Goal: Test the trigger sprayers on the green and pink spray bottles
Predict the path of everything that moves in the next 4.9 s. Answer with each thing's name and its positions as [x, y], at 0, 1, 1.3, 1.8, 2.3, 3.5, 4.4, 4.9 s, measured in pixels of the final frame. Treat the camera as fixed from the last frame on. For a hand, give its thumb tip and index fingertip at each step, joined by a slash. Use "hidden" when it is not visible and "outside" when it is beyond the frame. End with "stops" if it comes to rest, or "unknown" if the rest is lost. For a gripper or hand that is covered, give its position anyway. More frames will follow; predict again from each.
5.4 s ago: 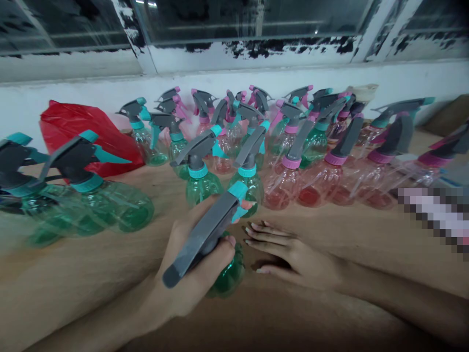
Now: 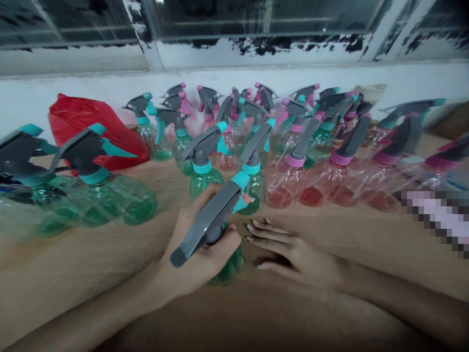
green spray bottle with grey and teal trigger: [220, 238] [222, 239] [217, 241] [180, 239] [165, 209] [160, 186] [160, 183] [160, 183]
green spray bottle with grey and teal trigger: [204, 175] [204, 175] [204, 175] [204, 175] [204, 175] [208, 187] [218, 278] [228, 263]
left hand: [231, 226]/[239, 210] [248, 223]/[239, 199] [242, 241]/[231, 204] [192, 253]/[189, 227] [177, 215]/[160, 200] [169, 192]/[154, 168] [243, 258]/[245, 242] unknown
right hand: [263, 270]/[246, 238] [263, 269]/[247, 240] [262, 270]/[246, 241] [238, 234]/[230, 216] [214, 203]/[221, 168] [196, 198]/[219, 179] [203, 328]/[212, 257] [279, 271]/[268, 228]

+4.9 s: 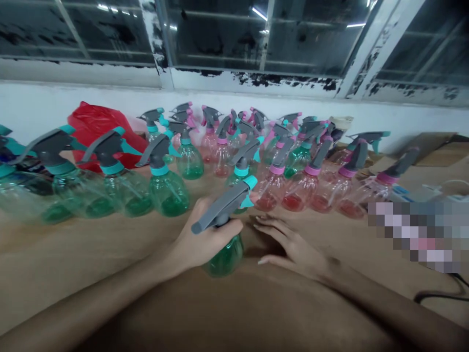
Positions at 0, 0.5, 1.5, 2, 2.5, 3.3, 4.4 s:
green spray bottle with grey and teal trigger: [217, 240] [225, 229] [224, 223] stops
right hand: [261, 263]/[254, 226] [262, 260]/[253, 225] [264, 254]/[253, 229] [264, 253]/[253, 229] unknown

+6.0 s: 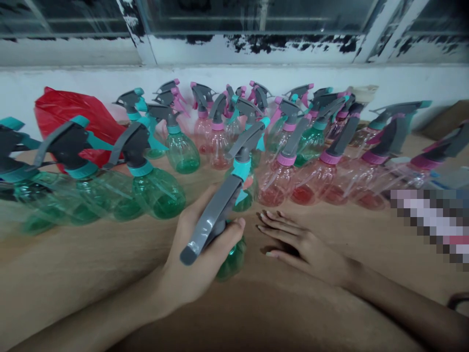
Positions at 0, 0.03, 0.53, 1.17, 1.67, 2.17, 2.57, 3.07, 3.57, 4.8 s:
green spray bottle with grey and teal trigger: [222, 233] [222, 233] [222, 232] [222, 233] [219, 236] [218, 236] [217, 236] [194, 211] [198, 194] [200, 181]
green spray bottle with grey and teal trigger: [244, 171] [244, 171] [244, 171] [244, 171] [244, 171] [244, 171] [244, 171] [239, 179] [244, 195] [267, 261]
left hand: [237, 218]/[248, 192] [238, 217]/[247, 191] [242, 217]/[248, 188] [237, 220]/[248, 191] [239, 218]/[241, 207] unknown
right hand: [272, 256]/[257, 228] [272, 256]/[257, 228] [271, 255]/[257, 228] [272, 256]/[257, 228] [272, 256]/[258, 227] [274, 248]/[261, 232] [268, 198]/[264, 183] [228, 184]/[249, 158] [236, 203]/[254, 190] [257, 278]/[271, 234]

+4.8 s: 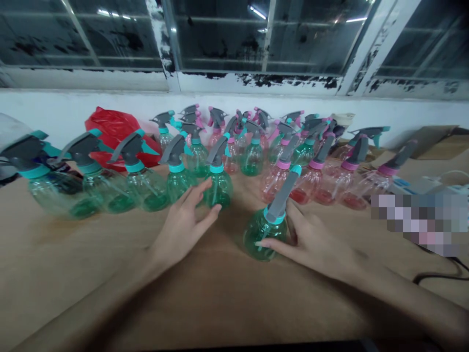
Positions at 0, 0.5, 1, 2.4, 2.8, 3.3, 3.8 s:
green spray bottle with grey and teal trigger: [270, 223] [233, 229] [242, 217] [241, 213] [242, 212] [240, 213] hidden
left hand: [221, 207]/[214, 181] [258, 216]/[256, 199] [265, 197]/[256, 198] [254, 202]/[255, 208] [252, 208]/[252, 204] [250, 205]/[254, 204] unknown
right hand: [262, 241]/[272, 216] [217, 282]/[231, 220] [273, 241]/[265, 221] [274, 237]/[264, 218] unknown

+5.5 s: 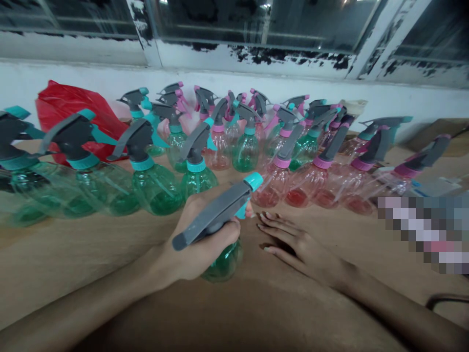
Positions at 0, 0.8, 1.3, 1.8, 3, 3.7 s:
green spray bottle with grey and teal trigger: [219, 235] [219, 235] hidden hidden [219, 232] [228, 225]
right hand: [269, 250]/[258, 226] [269, 251]/[258, 226] [270, 250]/[258, 227] [269, 251]/[258, 227] [269, 251]/[257, 226] [257, 280]/[251, 229]

